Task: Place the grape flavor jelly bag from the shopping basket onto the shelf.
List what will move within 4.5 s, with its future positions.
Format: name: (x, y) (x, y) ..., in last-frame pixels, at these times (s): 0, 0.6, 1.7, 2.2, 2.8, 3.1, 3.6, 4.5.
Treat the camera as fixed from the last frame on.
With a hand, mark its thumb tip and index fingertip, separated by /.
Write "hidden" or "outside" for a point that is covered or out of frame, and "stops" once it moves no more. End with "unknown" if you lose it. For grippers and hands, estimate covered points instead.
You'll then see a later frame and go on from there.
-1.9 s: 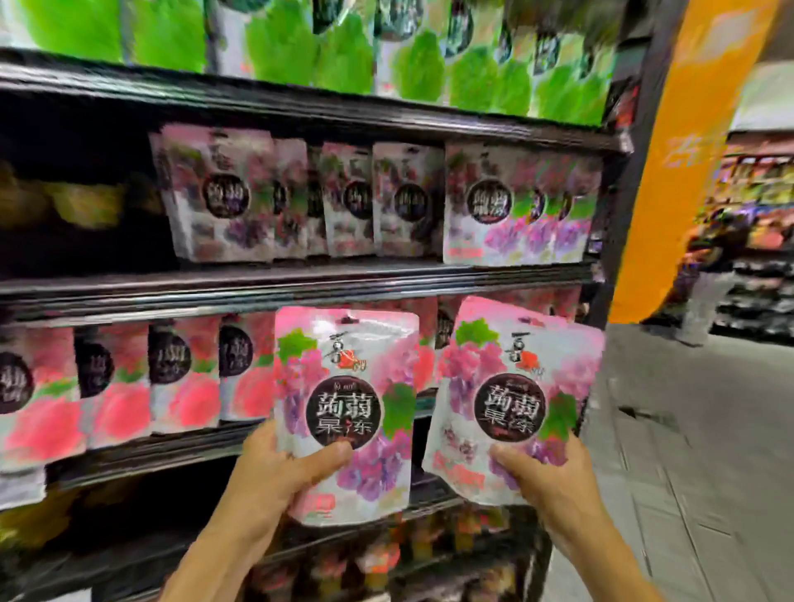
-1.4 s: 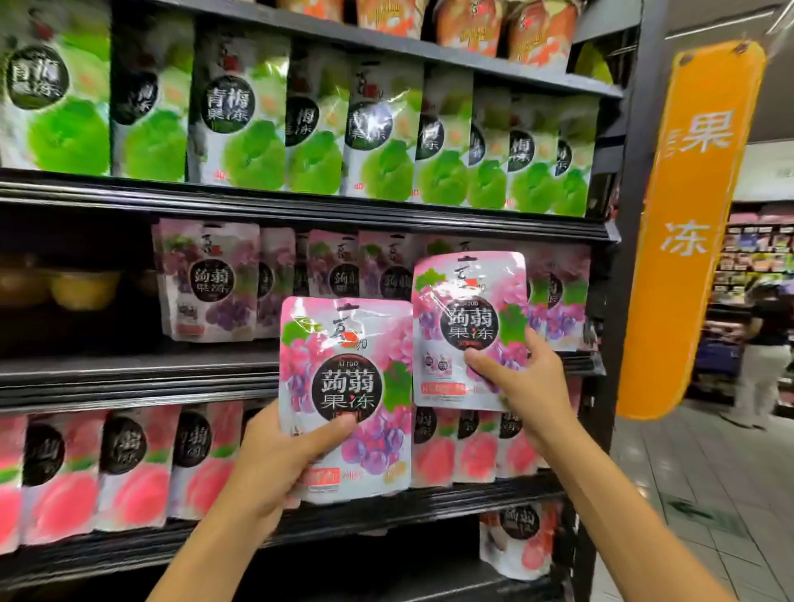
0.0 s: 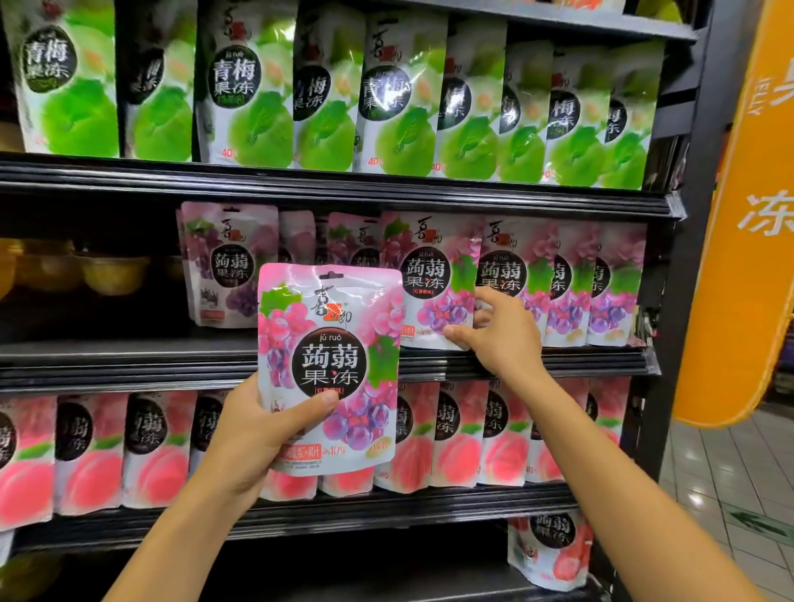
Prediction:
pink grape jelly bag: (429, 281) (428, 280) (461, 273) stops
pink grape jelly bag: (329, 369) (336, 367) (387, 313) (381, 279) (375, 281) (381, 281) (368, 278) (368, 278)
left hand: (336, 405)/(325, 369) (348, 407)/(334, 369) (382, 305)/(373, 304) (381, 352)/(381, 311) (371, 358)/(374, 316) (377, 358)/(379, 318) (330, 429)/(349, 414) outside
right hand: (440, 323)/(472, 283) (460, 325)/(473, 296) (406, 313)/(417, 304) (400, 288)/(425, 260) (418, 325)/(425, 313) (423, 325)/(431, 311) (409, 389)/(409, 389) outside

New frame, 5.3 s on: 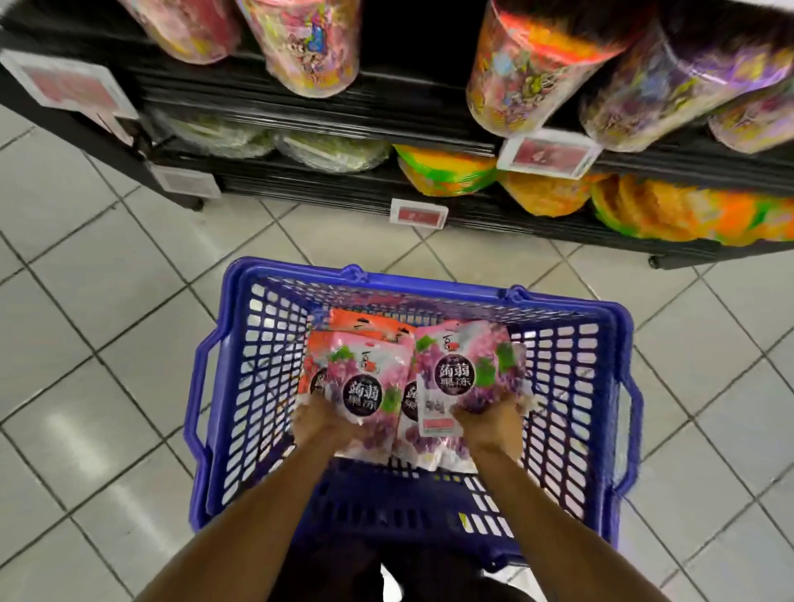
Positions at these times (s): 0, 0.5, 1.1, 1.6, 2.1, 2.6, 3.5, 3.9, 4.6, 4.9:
pink grape jelly bag: (457, 376) (498, 403) hidden hidden hidden hidden hidden hidden hidden hidden
pink grape jelly bag: (365, 397) (360, 381) hidden hidden hidden hidden hidden hidden hidden hidden
right hand: (451, 408)/(497, 400) (499, 489)/(496, 459) unknown

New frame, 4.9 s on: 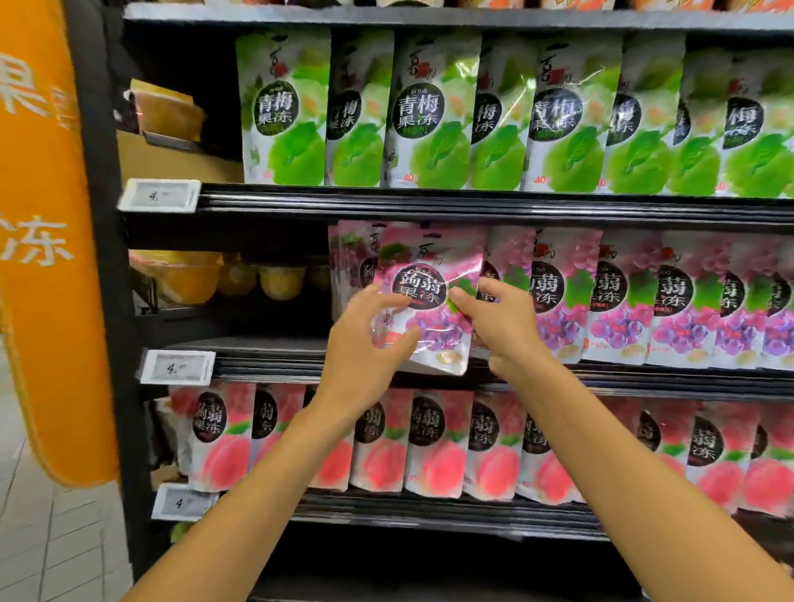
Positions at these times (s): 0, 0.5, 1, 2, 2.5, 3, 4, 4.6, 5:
pink grape jelly bag: (426, 298) (415, 290) (415, 287) hidden hidden hidden hidden hidden (431, 281)
pink grape jelly bag: hidden hidden hidden outside outside outside outside outside (496, 465)
pink grape jelly bag: hidden hidden hidden outside outside outside outside outside (321, 456)
left hand: (418, 327)/(411, 300) (409, 332)/(401, 300) (409, 352)/(406, 329) (447, 548)/(464, 543) outside outside outside outside (342, 519)/(308, 474)
right hand: (451, 291)/(454, 300) (446, 303)/(459, 284) (443, 323)/(453, 311) (520, 534)/(519, 534) outside outside outside outside (485, 536)/(499, 526)

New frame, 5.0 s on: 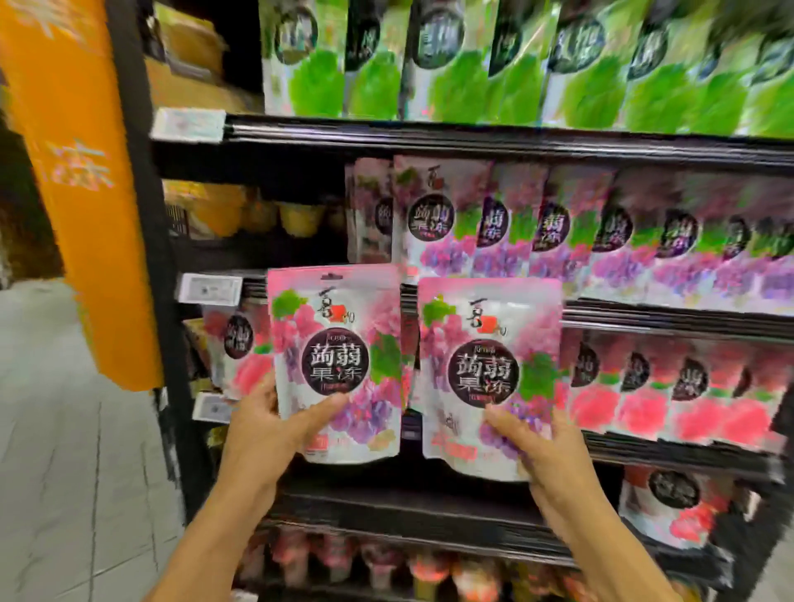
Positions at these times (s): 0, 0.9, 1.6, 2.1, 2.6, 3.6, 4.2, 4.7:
pink grape jelly bag: (488, 375) (412, 239) (415, 238) (417, 237) (424, 235) (458, 226) stops
pink grape jelly bag: (336, 364) (288, 254) (275, 250) (275, 258) (286, 256) (325, 237) (330, 219) (331, 220)
left hand: (353, 408)/(325, 378) (288, 280)/(275, 262) (272, 276)/(265, 255) (272, 283)/(267, 263) (283, 281)/(278, 264) (304, 242)/(303, 238) (316, 269)/(318, 238) (333, 284)/(326, 244)
right hand: (473, 426)/(486, 423) (381, 240)/(388, 259) (368, 250)/(394, 254) (389, 258)/(419, 239) (401, 260)/(428, 245) (349, 257)/(352, 245) (356, 232)/(379, 217) (379, 258)/(376, 245)

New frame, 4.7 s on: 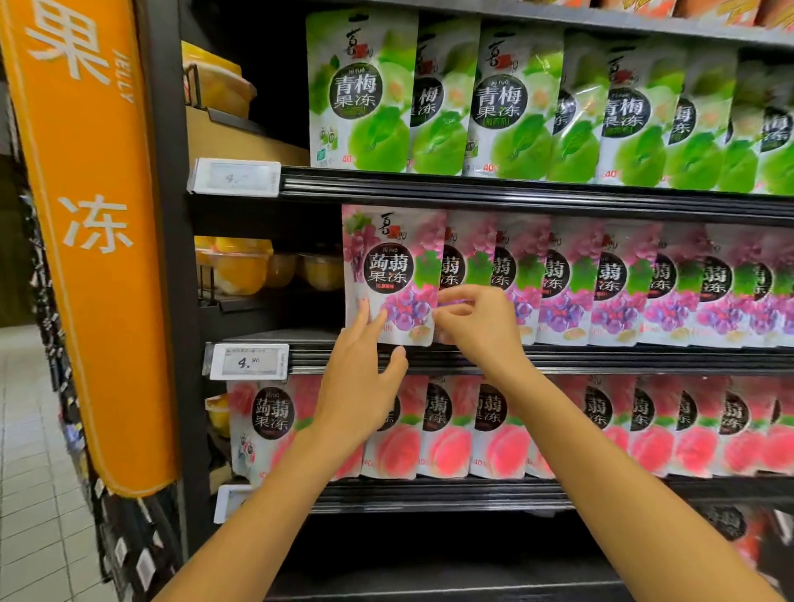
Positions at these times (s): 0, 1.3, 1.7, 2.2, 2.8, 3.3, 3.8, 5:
pink grape jelly bag: (392, 274) (374, 250) stops
left hand: (402, 346)/(386, 301) (453, 453)/(463, 449) outside outside outside outside outside outside
right hand: (444, 314)/(436, 298) (483, 417)/(485, 412) outside outside outside outside outside outside

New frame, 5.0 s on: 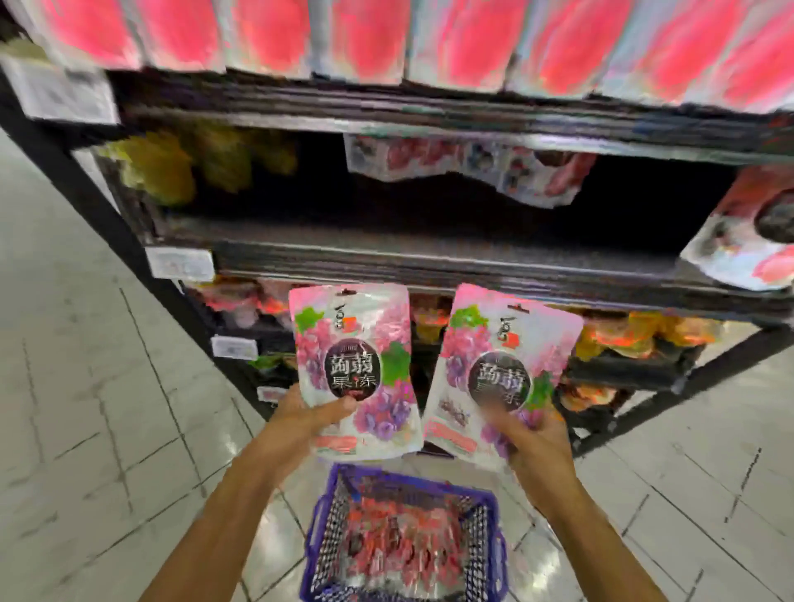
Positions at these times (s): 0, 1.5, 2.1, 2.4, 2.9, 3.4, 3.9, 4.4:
pink grape jelly bag: (354, 370) outside outside outside outside outside outside outside

